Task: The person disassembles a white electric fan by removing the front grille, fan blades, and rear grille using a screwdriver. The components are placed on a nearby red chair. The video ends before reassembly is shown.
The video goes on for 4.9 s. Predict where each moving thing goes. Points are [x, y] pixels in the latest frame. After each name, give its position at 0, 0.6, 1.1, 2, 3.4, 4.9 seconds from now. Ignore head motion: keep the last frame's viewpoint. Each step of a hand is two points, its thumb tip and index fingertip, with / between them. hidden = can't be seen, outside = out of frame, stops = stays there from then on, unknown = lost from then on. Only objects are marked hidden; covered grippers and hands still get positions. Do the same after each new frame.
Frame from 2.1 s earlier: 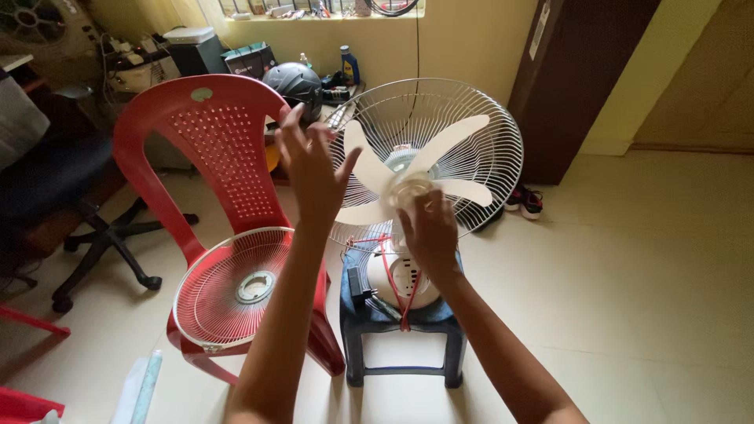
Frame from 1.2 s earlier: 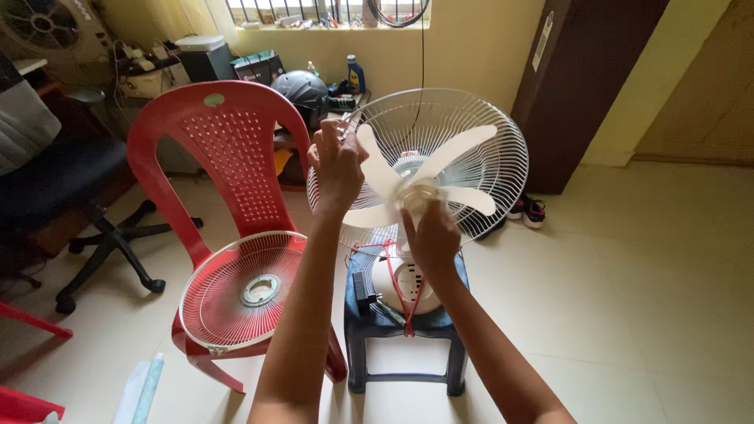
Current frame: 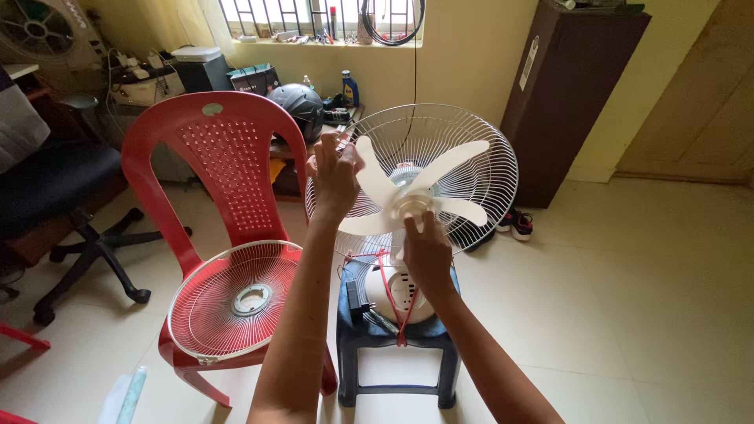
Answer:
white round blade cap: [412, 211] [412, 212] [413, 213] [414, 214] [443, 324] [443, 324]
left hand: [352, 163]/[351, 151] [352, 165]/[352, 156] [351, 163]/[350, 154] [351, 164]/[351, 154] [354, 169]/[352, 162] [369, 164]/[355, 147]
right hand: [405, 227]/[414, 218] [408, 228]/[418, 218] [404, 226]/[417, 221] [408, 230]/[418, 217] [444, 327]/[440, 311] [412, 224]/[393, 200]

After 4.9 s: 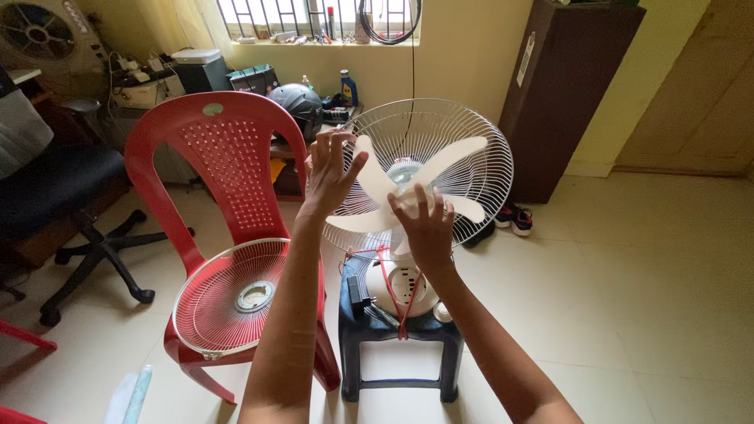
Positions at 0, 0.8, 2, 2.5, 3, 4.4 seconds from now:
white five-blade fan propeller: [409, 200] [408, 199] [408, 200] [408, 205] [411, 218] [254, 300]
left hand: [367, 157]/[353, 141] [368, 159]/[352, 141] [361, 153]/[351, 143] [362, 155]/[351, 143] [361, 156]/[354, 142] [252, 316]/[263, 330]
right hand: [411, 216]/[391, 192] [399, 220]/[419, 187] [398, 221]/[420, 189] [402, 224]/[405, 191] [392, 225]/[430, 205] [386, 314]/[392, 285]

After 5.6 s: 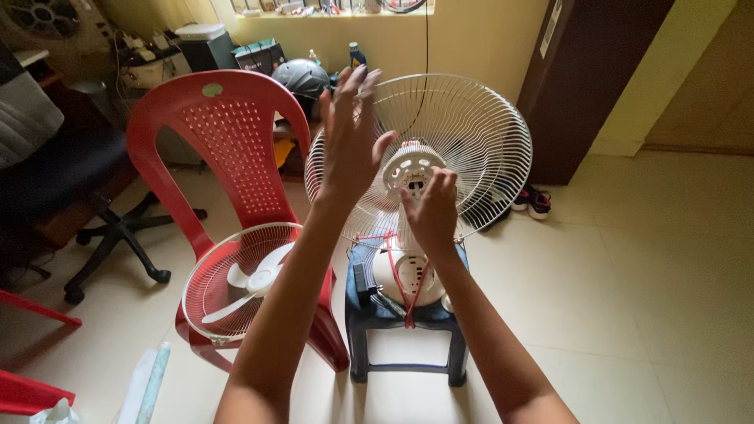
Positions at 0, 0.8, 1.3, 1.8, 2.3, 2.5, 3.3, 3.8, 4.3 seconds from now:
left hand: [397, 135]/[374, 76] [410, 127]/[418, 70] [398, 124]/[418, 72] [381, 128]/[416, 73] [380, 124]/[416, 71] [377, 124]/[412, 71] [313, 156]/[319, 128] [316, 163]/[320, 137] [311, 161]/[317, 137]
right hand: [401, 188]/[433, 169] [403, 183]/[409, 168] [403, 185]/[405, 169] [404, 185]/[403, 172] [398, 182]/[393, 178] [404, 183]/[396, 178] [405, 182]/[406, 176] [400, 189]/[414, 170] [404, 190]/[408, 175]

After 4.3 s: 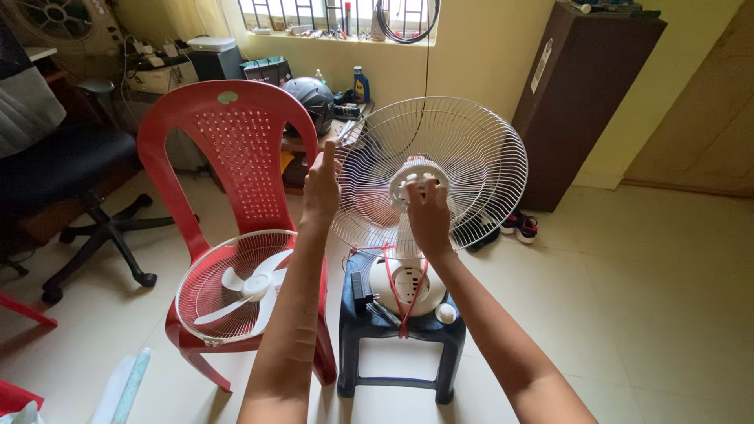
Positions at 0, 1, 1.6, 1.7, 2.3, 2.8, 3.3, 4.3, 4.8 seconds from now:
left hand: [326, 163]/[335, 142] [327, 173]/[329, 149] [333, 174]/[330, 152] [333, 175]/[329, 152] [331, 179]/[329, 155] [330, 185]/[329, 156] [408, 148]/[414, 96] [411, 159]/[413, 99] [410, 159]/[413, 100]
right hand: [409, 197]/[414, 183] [404, 195]/[427, 184] [402, 191]/[414, 179] [406, 194]/[403, 184] [403, 194]/[420, 181] [407, 193]/[428, 182] [406, 194]/[424, 181] [402, 194]/[430, 182] [405, 192]/[421, 179]

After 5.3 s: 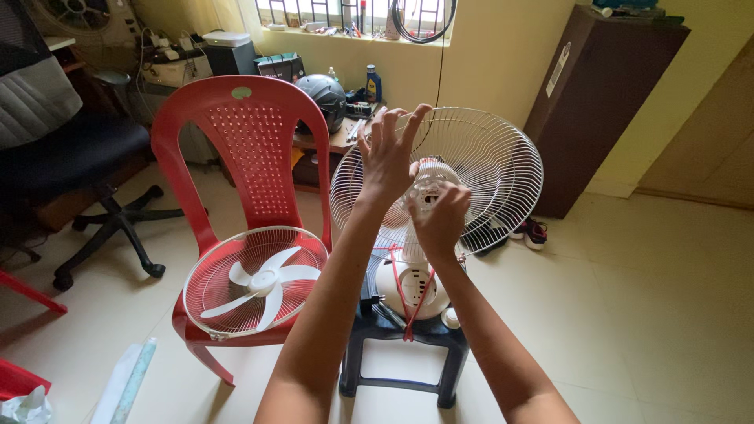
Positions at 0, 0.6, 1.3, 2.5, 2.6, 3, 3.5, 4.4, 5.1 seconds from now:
right hand: [412, 195]/[442, 187] [414, 200]/[428, 186] [413, 197]/[435, 185] [411, 199]/[436, 185] [412, 200]/[435, 184] [422, 197]/[447, 190] [421, 196]/[448, 191] [429, 195]/[447, 195] [413, 202]/[437, 189]

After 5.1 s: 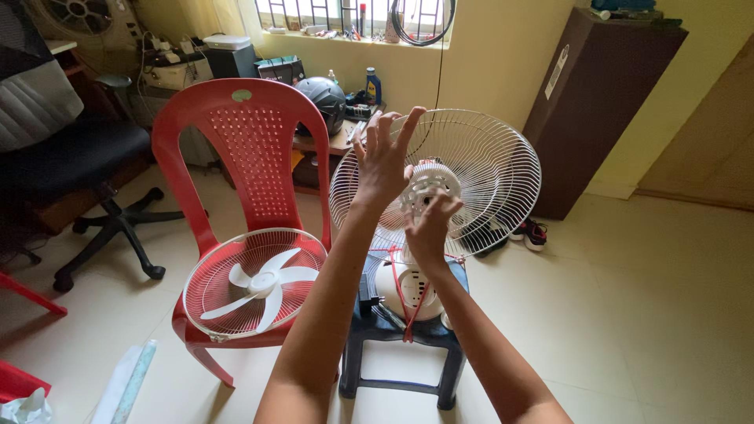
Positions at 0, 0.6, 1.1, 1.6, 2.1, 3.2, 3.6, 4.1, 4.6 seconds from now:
rear wire fan grille: [432, 187] [431, 188] [432, 187] [432, 187] [432, 186] [430, 186] [429, 191] [438, 200] [285, 244]
white plastic ring nut: [430, 198] [430, 199] [430, 198] [430, 198] [431, 198] [460, 301] stops
left hand: [409, 170]/[419, 109] [407, 172]/[417, 110] [410, 171]/[415, 109] [407, 171]/[416, 109] [409, 169]/[414, 109] [403, 168]/[406, 110] [343, 215]/[313, 203] [336, 247]/[324, 219] [206, 315]/[197, 298]
right hand: [410, 203]/[434, 190] [419, 195]/[443, 191] [432, 193]/[462, 189] [416, 192]/[435, 188] [422, 214]/[428, 197] [515, 235]/[521, 233] [517, 213]/[523, 204] [543, 232]/[540, 220] [387, 271]/[385, 259]

